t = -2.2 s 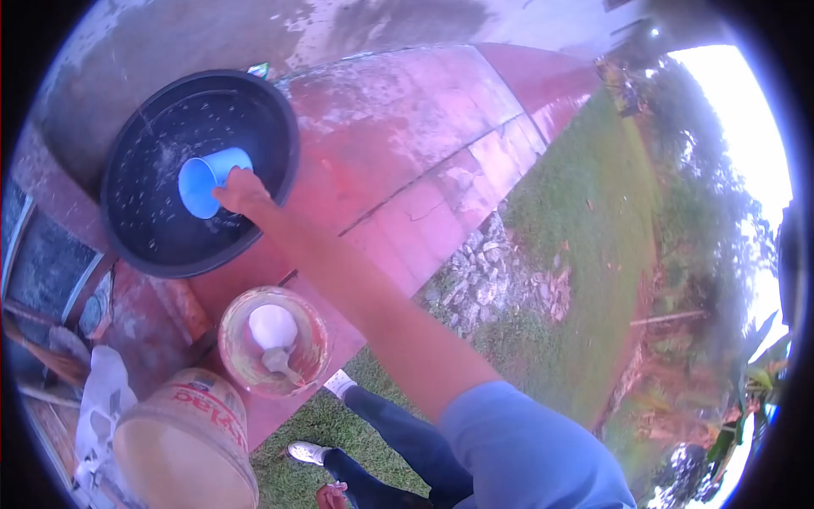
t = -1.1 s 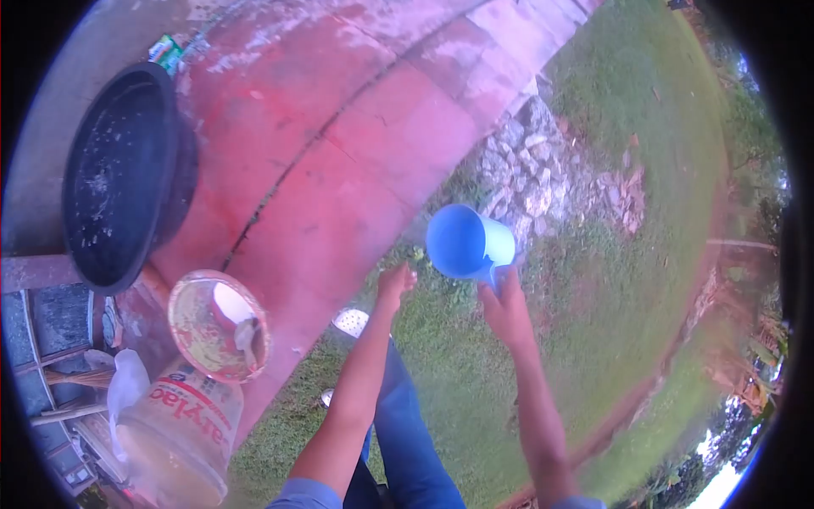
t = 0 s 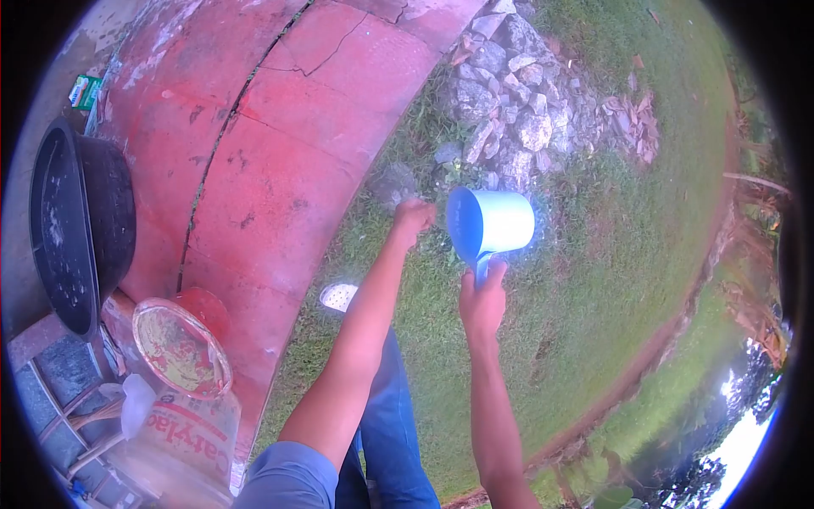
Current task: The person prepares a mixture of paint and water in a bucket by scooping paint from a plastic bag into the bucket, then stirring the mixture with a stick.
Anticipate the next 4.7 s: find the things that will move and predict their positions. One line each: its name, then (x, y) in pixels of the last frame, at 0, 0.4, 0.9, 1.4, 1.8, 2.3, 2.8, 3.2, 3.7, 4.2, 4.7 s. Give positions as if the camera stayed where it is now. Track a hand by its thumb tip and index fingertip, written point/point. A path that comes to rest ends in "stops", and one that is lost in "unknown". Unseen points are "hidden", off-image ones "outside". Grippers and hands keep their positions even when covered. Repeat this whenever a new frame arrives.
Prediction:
blue plastic water dipper: (488, 224) (478, 216) (477, 209) (470, 205) (467, 206) (37, 167) (53, 261) (40, 302) (79, 347) (115, 336) (93, 340)
paint-covered stirring brush: (221, 350) (221, 350) (221, 350) (221, 350) (221, 350) (221, 350) (221, 350) (221, 350) (221, 350) (221, 350) (237, 345)
left hand: (435, 206)/(433, 207) (426, 194)/(428, 205) (433, 199)/(431, 201) (424, 187)/(427, 201) (422, 201)/(422, 203) (329, 289)/(332, 291) (217, 415)/(218, 411) (208, 417)/(204, 418) (206, 383)/(196, 404) (208, 394)/(188, 403) (204, 394)/(196, 398)
right hand: (470, 272)/(490, 265) (460, 268)/(479, 258) (457, 263)/(474, 255) (446, 265)/(463, 257) (442, 272)/(460, 261) (67, 226)/(68, 183) (66, 267)/(59, 249) (44, 302)/(48, 289) (96, 378)/(86, 357) (155, 375)/(132, 351) (133, 373)/(112, 358)

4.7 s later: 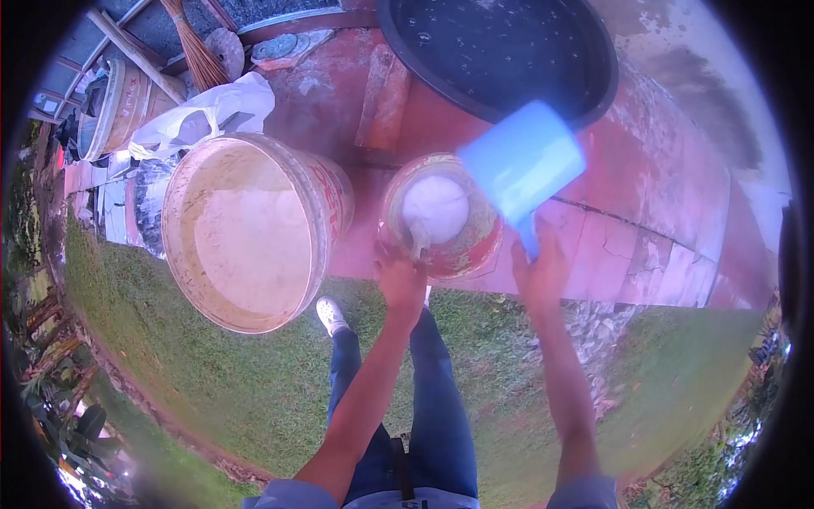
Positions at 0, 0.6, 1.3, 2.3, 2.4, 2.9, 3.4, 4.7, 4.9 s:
blue plastic water dipper: (523, 162) (503, 67) (553, 121) (513, 168) (538, 125) (527, 68) (545, 73) (557, 95) (522, 62)
paint-covered stirring brush: (415, 244) (405, 233) (404, 230) (406, 231) stops
left hand: (417, 258)/(394, 242) (400, 248)/(388, 250) (398, 247)/(386, 240) (399, 248)/(387, 241) (401, 246)/(389, 242) (403, 248)/(392, 239) (401, 249)/(389, 239) (404, 241)/(393, 237) (407, 244)/(395, 241)
right hand: (520, 239)/(533, 214) (517, 108)/(522, 89) (580, 201)/(584, 183) (520, 246)/(533, 221) (536, 210)/(553, 184) (537, 115)/(545, 96) (575, 132)/(577, 122) (591, 167)/(578, 159) (552, 104)/(545, 102)

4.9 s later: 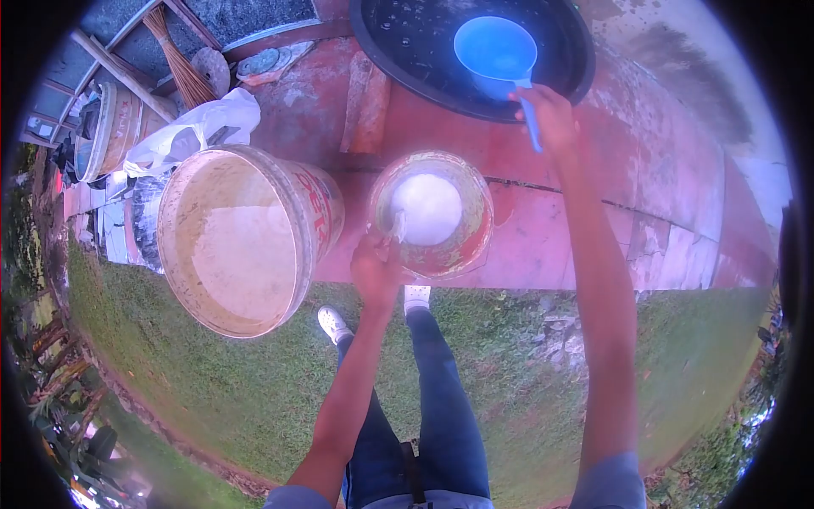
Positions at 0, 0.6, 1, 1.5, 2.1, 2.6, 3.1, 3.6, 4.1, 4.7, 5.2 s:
blue plastic water dipper: (496, 55) (467, 65) stops
small paint-stained red bucket: (431, 214) (426, 211) (423, 211) (428, 214) (427, 201) (425, 203) (424, 206) (421, 209) (423, 211) (412, 205) (411, 210)
paint-covered stirring brush: (398, 227) (419, 226) (437, 218) (439, 200) (417, 195) (436, 213) (429, 187) (413, 224) (413, 228) (424, 218) (399, 202)
left hand: (393, 242)/(382, 240) (411, 245)/(401, 240) (407, 246)/(391, 230) (419, 257)/(404, 250) (409, 245)/(394, 235) (401, 247)/(386, 232) (402, 250)/(387, 237) (402, 252)/(388, 239) (422, 256)/(406, 249) (385, 246)/(373, 240) (389, 255)/(379, 246)
right hand: (523, 89)/(518, 88) (442, 247)/(437, 208) (444, 231)/(446, 213) (443, 210)/(434, 199) (418, 198)/(412, 187) (441, 216)/(433, 210) (438, 192)/(434, 182) (417, 225)/(407, 218) (429, 230)/(421, 221) (425, 219)/(421, 214) (403, 205)/(396, 196)

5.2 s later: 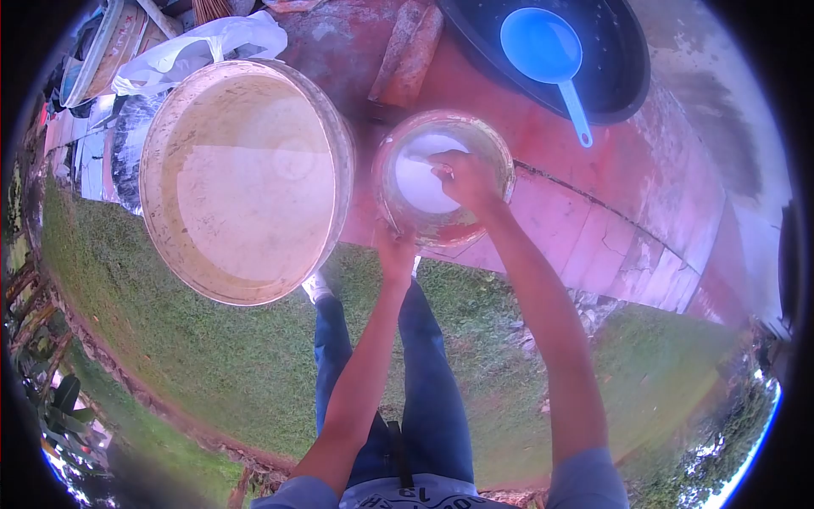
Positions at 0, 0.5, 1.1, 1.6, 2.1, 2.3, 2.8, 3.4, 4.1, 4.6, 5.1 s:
small paint-stained red bucket: (445, 178) (444, 178) (445, 179) (445, 182) (441, 183) (442, 181) (451, 176) (449, 178) (443, 181) (434, 186) (414, 260)
paint-covered stirring brush: (435, 167) (445, 196) (472, 169) (435, 172) (462, 187) (478, 178) (466, 180) (420, 175) (409, 162) (440, 197) (430, 231)
left hand: (412, 223)/(401, 210) (411, 223)/(398, 211) (437, 237)/(414, 227) (431, 236)/(411, 226) (411, 227)/(396, 213) (409, 220)/(390, 204) (424, 214)/(410, 201) (418, 214)/(404, 193) (420, 225)/(400, 207) (412, 236)/(389, 213) (380, 308)/(366, 281)
right hand: (439, 171)/(432, 160) (440, 198)/(435, 192) (464, 168)/(472, 167) (424, 175)/(417, 166) (462, 194)/(458, 182) (482, 181)/(480, 170) (481, 180)/(484, 172) (438, 178)/(439, 169) (436, 170)/(426, 162) (443, 202)/(443, 196) (416, 249)/(407, 237)

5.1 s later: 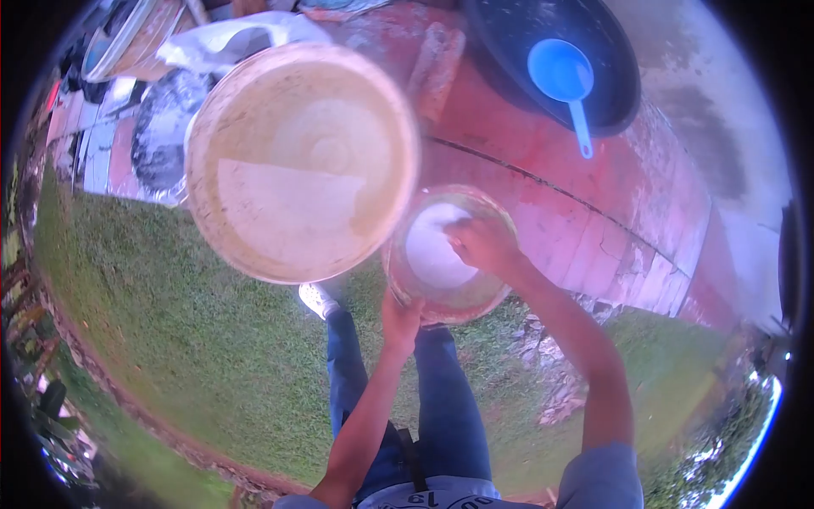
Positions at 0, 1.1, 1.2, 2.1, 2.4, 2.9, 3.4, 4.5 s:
small paint-stained red bucket: (450, 253) (116, 269) (105, 247) (102, 162) stops
paint-covered stirring brush: (452, 234) (163, 222) (109, 140) stops
small plastic bag of white paint: hidden (117, 122) (117, 122) (126, 107) (118, 109) (98, 127) (106, 134) (90, 147)
left hand: (419, 299)/(404, 274) (115, 309)/(111, 299) (102, 287)/(99, 279) (92, 189)/(95, 187) (91, 199)/(93, 202) (85, 151)/(85, 145) (106, 148)/(105, 146) (81, 163)/(90, 128)
right hand: (453, 242)/(444, 231) (91, 244)/(93, 233) (85, 216)/(87, 204) (136, 96)/(137, 92) (127, 100)/(127, 97) (107, 124)/(101, 123) (113, 147)/(108, 144) (95, 151)/(94, 151)

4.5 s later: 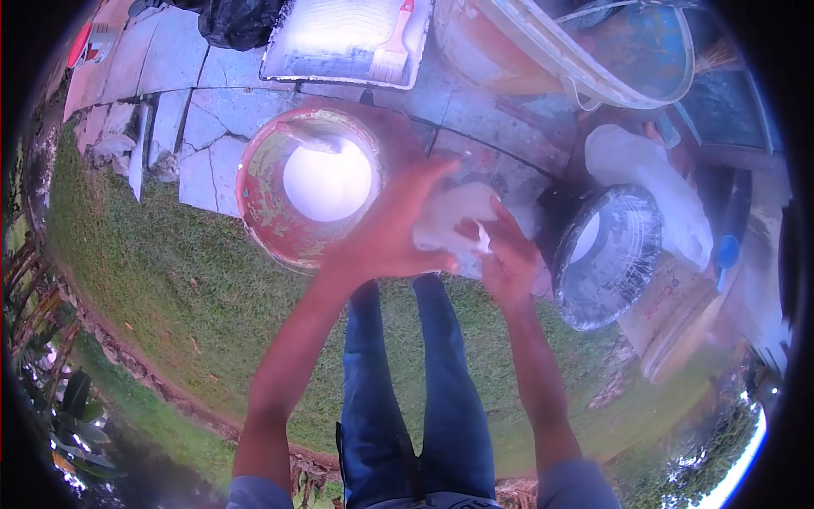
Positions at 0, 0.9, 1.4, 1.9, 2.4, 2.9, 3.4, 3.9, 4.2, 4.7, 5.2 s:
small plastic bag of white paint: (455, 220) (376, 291) (375, 289) (371, 286) (370, 284) (368, 285) (366, 286) (369, 282) (363, 285) (341, 279) (348, 262)
left hand: (458, 270)/(455, 167) (393, 299)/(402, 260) (385, 268)/(416, 260) (381, 262)/(412, 254) (383, 260)/(413, 255) (383, 261)/(411, 246) (381, 260)/(406, 240) (391, 257)/(407, 228) (379, 262)/(406, 231) (366, 262)/(384, 227) (367, 270)/(372, 233)
right hand: (483, 240)/(473, 237) (340, 254)/(347, 243) (329, 245)/(349, 237) (328, 241)/(347, 229) (332, 238)/(348, 222) (329, 237)/(346, 223) (328, 238)/(344, 223) (334, 237)/(344, 223) (350, 230)/(360, 215) (330, 231)/(339, 220) (353, 232)/(357, 220)

